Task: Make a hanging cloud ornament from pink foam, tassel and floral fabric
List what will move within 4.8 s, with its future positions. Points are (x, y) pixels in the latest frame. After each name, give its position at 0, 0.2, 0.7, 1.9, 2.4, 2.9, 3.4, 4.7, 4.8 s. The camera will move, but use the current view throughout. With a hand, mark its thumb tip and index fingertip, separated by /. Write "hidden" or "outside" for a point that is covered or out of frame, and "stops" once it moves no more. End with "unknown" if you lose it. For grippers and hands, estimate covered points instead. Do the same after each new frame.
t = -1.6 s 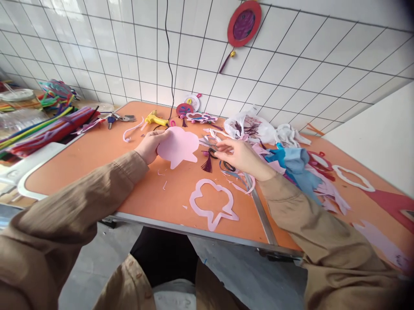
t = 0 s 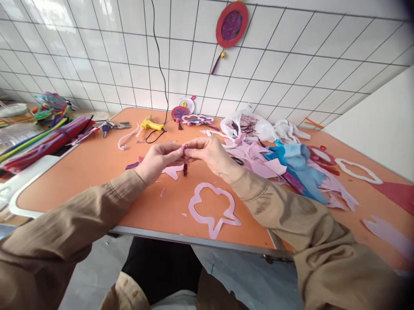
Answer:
dark purple tassel with pink bell: (185, 164) (185, 168) (190, 159) (172, 167) (173, 169) (176, 176) (176, 172) (172, 178) (172, 178)
left hand: (189, 149)/(189, 151) (190, 153)/(188, 155) (185, 155)/(190, 155) (182, 159)/(175, 162) (184, 164)/(179, 168) (184, 171)/(187, 172) (188, 160)/(185, 165) (189, 169)/(187, 172) (190, 170)/(187, 173)
right hand: (179, 155)/(184, 149) (177, 155)/(182, 155) (186, 146)/(186, 151) (192, 143)/(191, 137) (185, 155)/(183, 158) (187, 153)/(200, 164) (188, 157)/(189, 160) (192, 162)/(194, 170) (193, 163)/(196, 170)

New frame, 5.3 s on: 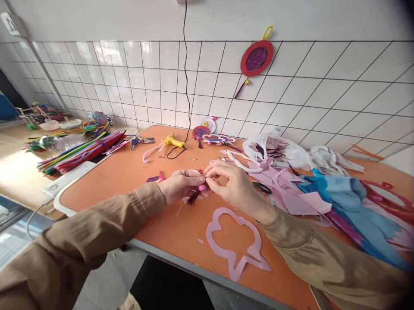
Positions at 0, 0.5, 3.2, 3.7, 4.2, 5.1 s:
dark purple tassel with pink bell: (195, 194) (195, 194) (177, 196) (177, 194) (184, 183) (199, 177)
left hand: (211, 179)/(205, 187) (210, 181)/(202, 187) (191, 189)/(189, 187) (193, 189)/(190, 187) (200, 177)/(194, 179) (188, 167)/(186, 169)

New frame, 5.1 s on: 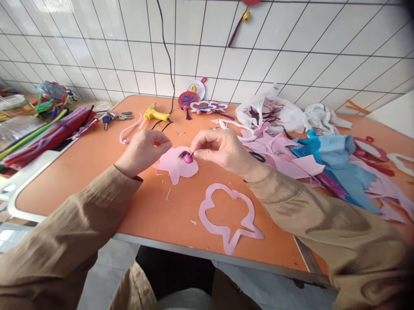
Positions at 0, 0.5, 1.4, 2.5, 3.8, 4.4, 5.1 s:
pink foam cloud cutout: (176, 164) (178, 169) (176, 125) (184, 130) (186, 129) (169, 118) (188, 130)
dark purple tassel with pink bell: (186, 157) (196, 185) (190, 161) (194, 164) (191, 171) (185, 159) (192, 170)
left hand: (172, 146)/(171, 148) (170, 165)/(171, 154) (178, 130)/(170, 135) (197, 156)/(195, 145) (192, 153)/(190, 153) (182, 140)/(180, 141) (200, 155)/(192, 148)
right hand: (189, 154)/(194, 156) (196, 167)/(193, 172) (197, 151)/(195, 158) (190, 146)/(188, 148) (197, 133)/(203, 99) (193, 140)/(196, 144) (185, 149)/(188, 136)

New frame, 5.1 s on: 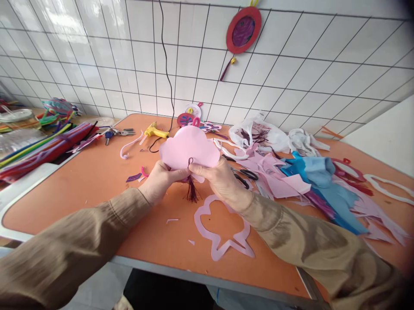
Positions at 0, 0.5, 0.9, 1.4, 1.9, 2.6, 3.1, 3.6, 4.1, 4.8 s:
pink foam cloud cutout: (190, 150) (194, 146) (192, 147) (192, 149) (195, 146) (190, 150) (189, 148) (186, 150) (185, 156) (184, 156)
left hand: (199, 172)/(192, 165) (192, 158)/(190, 175) (198, 168)/(191, 171) (201, 172)/(195, 170) (190, 158)/(197, 168) (199, 171)/(192, 166) (198, 170)/(189, 162) (194, 167)/(189, 164) (201, 174)/(193, 169) (201, 174)/(196, 172)
right hand: (185, 165)/(188, 153) (189, 159)/(192, 150) (187, 159)/(190, 145) (189, 160)/(193, 147) (192, 156)/(193, 142) (186, 163)/(193, 159) (188, 160)/(191, 159) (206, 146)/(204, 136) (199, 160)/(198, 166) (195, 160)/(196, 169)

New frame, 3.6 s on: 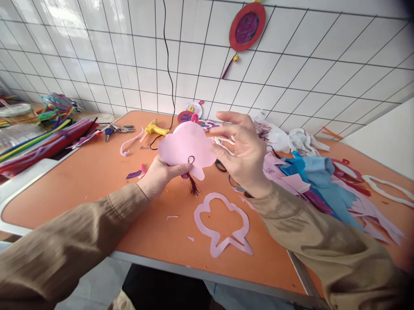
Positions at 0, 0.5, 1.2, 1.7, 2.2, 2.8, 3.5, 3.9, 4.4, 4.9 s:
pink foam cloud cutout: (188, 147) (186, 153) (185, 154) (183, 152) (182, 146) (184, 151) (170, 131) (115, 103) (130, 104) (134, 110)
dark purple tassel with pink bell: (191, 182) (194, 188) (197, 190) (200, 188) (200, 184) (201, 188) (179, 167) (139, 138) (147, 142) (146, 145)
yellow hot glue gun: (156, 129) (156, 129) (156, 129) (156, 129) (156, 129) (156, 129) (156, 129) (156, 129) (170, 108) (187, 81)
left hand: (196, 165)/(190, 162) (202, 171)/(194, 167) (202, 171)/(197, 169) (198, 161)/(201, 166) (197, 158)/(200, 163) (200, 167)/(197, 173) (175, 144)/(173, 146) (124, 115)/(119, 111) (135, 120)/(133, 119) (142, 123)/(141, 127)
right hand: (207, 143)/(206, 134) (200, 157)/(199, 164) (196, 158)/(198, 166) (195, 158)/(197, 164) (194, 157)/(185, 159) (195, 156)/(198, 164) (219, 133)/(214, 128) (184, 137)/(176, 133) (155, 136)/(158, 131) (177, 95)/(173, 94)

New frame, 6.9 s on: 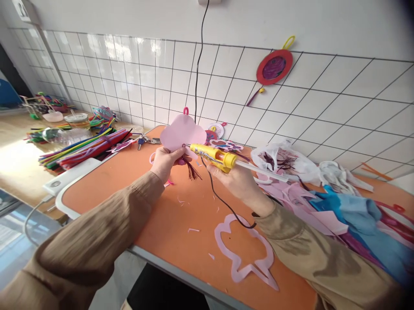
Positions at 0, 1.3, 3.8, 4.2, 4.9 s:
pink foam cloud cutout: (183, 135) (187, 137) (191, 136) stops
left hand: (191, 148)/(188, 152) (192, 151)/(190, 153) (195, 152)/(191, 155) stops

